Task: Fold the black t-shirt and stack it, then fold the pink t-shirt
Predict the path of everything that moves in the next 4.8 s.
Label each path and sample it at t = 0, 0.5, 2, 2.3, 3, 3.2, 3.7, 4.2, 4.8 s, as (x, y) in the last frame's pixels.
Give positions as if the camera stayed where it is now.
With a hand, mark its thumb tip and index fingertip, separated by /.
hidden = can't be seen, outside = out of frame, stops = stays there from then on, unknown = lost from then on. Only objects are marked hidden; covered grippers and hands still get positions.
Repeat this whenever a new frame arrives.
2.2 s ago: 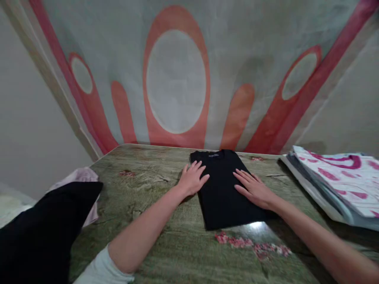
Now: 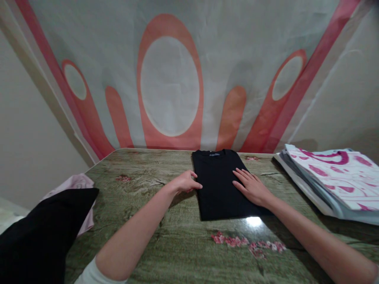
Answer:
folded black t-shirt: (223, 181) (224, 181) (225, 182) (227, 182) (227, 183) (227, 185) (226, 198) stops
left hand: (201, 187)/(197, 177) (200, 186)/(198, 178) (220, 203)/(219, 185) (222, 208)/(220, 187) (221, 209)/(220, 189) (222, 204)/(219, 191) (229, 214)/(230, 193) unknown
right hand: (234, 183)/(233, 172) (256, 171)/(254, 167) (255, 186)/(261, 192) (245, 183)/(244, 174) (238, 188)/(238, 175) (238, 192)/(239, 181) (234, 192)/(231, 176) (247, 168)/(247, 159) (253, 164)/(250, 165)

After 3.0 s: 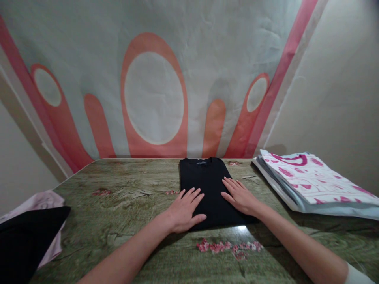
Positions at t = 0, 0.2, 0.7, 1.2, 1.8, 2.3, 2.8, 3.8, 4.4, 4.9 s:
folded black t-shirt: (212, 190) (213, 192) (212, 205) (212, 204) (212, 204) (212, 205) (212, 205) (215, 203) (212, 205) (216, 205)
left hand: (206, 217)/(206, 196) (206, 212)/(204, 198) (213, 221)/(214, 200) unknown
right hand: (222, 194)/(222, 181) (222, 198)/(224, 187) (218, 199)/(215, 183) (230, 174)/(230, 166) (235, 170)/(233, 171) (235, 169)/(235, 173) (236, 169)/(235, 170) (197, 162)/(198, 163) (191, 175)/(193, 167) (192, 178)/(192, 170)

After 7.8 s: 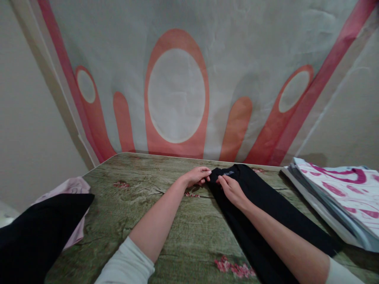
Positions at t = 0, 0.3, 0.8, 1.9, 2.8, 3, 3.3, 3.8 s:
folded black t-shirt: (257, 212) (256, 213) (256, 213) (251, 214) (221, 215) stops
left hand: (213, 173)/(211, 175) (208, 170)/(205, 174) (204, 174)/(204, 176) (217, 184)/(214, 171) (249, 193)/(250, 181) (252, 191)/(246, 179) unknown
right hand: (220, 176)/(217, 183) (220, 177)/(217, 182) (212, 187)/(209, 181) (238, 183)/(241, 174) (255, 174)/(253, 178) (253, 178)/(251, 180) stops

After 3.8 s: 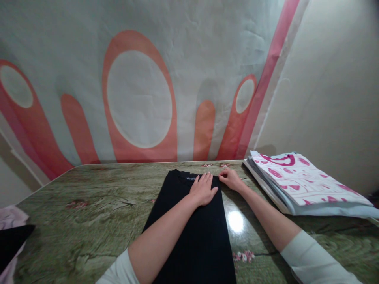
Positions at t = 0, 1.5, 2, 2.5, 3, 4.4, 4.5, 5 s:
folded black t-shirt: (192, 216) (191, 216) (191, 216) (191, 216) (191, 216) (191, 224) (191, 223) (200, 210)
right hand: (220, 177)/(219, 179) (220, 177)/(219, 180) (219, 175)/(220, 177) (220, 175)/(218, 173) (218, 176)/(218, 176) (209, 182)/(211, 175) (202, 192)/(210, 179) (203, 187)/(205, 174)

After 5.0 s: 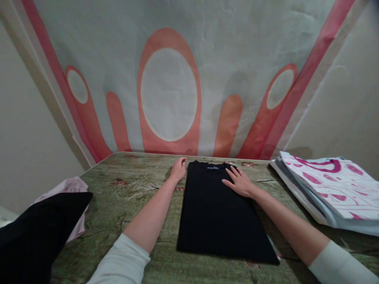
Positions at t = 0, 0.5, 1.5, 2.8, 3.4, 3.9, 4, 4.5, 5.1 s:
folded black t-shirt: (219, 203) (221, 191) (220, 189) (213, 180) stops
left hand: (184, 163)/(188, 158) (205, 174)/(206, 168) (214, 183)/(218, 175) (234, 207)/(236, 193) (238, 209)/(241, 195) unknown
right hand: (224, 181)/(226, 169) (224, 173)/(227, 162) (244, 175)/(241, 169) (251, 192)/(248, 187) (251, 192)/(248, 183) (252, 188)/(248, 180) (251, 190)/(247, 182) (259, 210)/(252, 205) (262, 211)/(254, 205)

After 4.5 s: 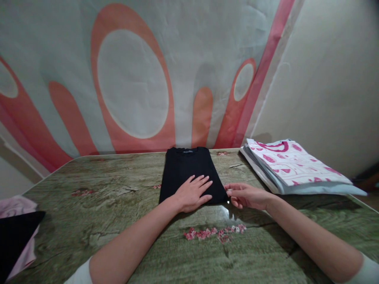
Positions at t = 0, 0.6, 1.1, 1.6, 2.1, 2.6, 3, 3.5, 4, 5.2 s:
right hand: (229, 195)/(224, 191) (231, 195)/(226, 191) (220, 197)/(213, 186) (217, 206)/(216, 185) (212, 192)/(213, 176) (196, 184)/(199, 171) (178, 178)/(181, 169) (178, 179)/(181, 170) unknown

